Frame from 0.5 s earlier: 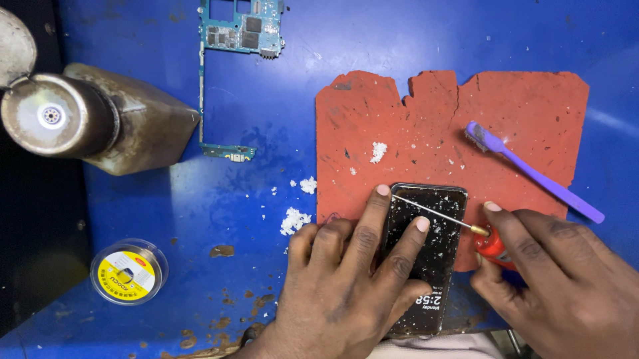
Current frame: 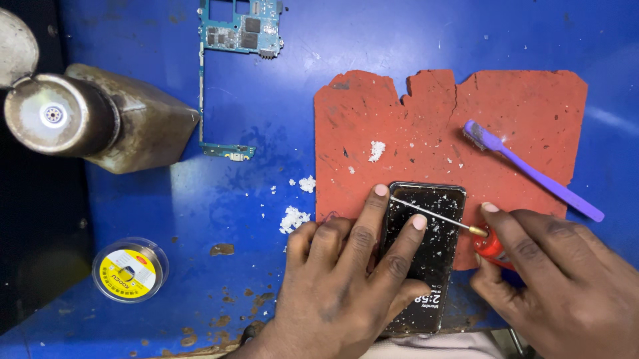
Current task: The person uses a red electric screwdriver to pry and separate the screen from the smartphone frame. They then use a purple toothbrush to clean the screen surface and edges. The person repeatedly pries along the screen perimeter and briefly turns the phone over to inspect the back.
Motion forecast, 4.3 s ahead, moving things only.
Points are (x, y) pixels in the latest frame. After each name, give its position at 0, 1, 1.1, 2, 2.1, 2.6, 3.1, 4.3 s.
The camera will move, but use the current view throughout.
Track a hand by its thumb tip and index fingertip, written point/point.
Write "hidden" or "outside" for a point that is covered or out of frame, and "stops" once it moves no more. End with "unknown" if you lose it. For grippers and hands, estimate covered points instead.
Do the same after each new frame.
black smartphone: (420, 257) (442, 287) (445, 292) (426, 306) (423, 309) (452, 252) (430, 248) (439, 263)
red electric screwdriver: (494, 247) (589, 302) (596, 307) (578, 283) (569, 286) (482, 317) (453, 313) (483, 321)
left hand: (425, 294)/(418, 223) (467, 300)/(489, 219) (474, 273)/(491, 186) (378, 335)/(375, 238) (366, 333)/(361, 246) (419, 331)/(362, 262) (379, 324)/(376, 274) (357, 297)/(354, 279)
right hand: (480, 258)/(492, 207) (558, 294)/(590, 259) (563, 297)/(595, 263) (545, 280)/(574, 248) (536, 284)/(566, 251) (470, 317)/(482, 278) (448, 312)/(457, 270) (468, 320)/(487, 277)

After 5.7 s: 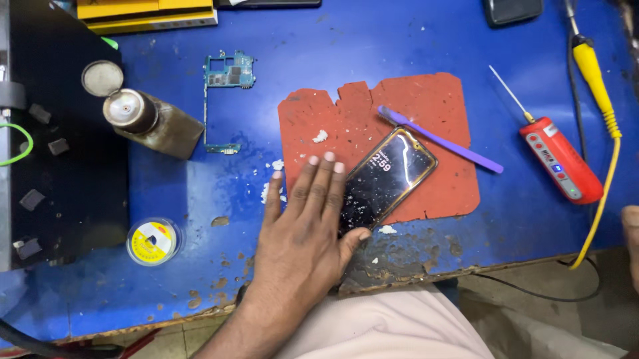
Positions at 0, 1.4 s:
left hand: (369, 235)/(341, 171) (351, 242)/(332, 176)

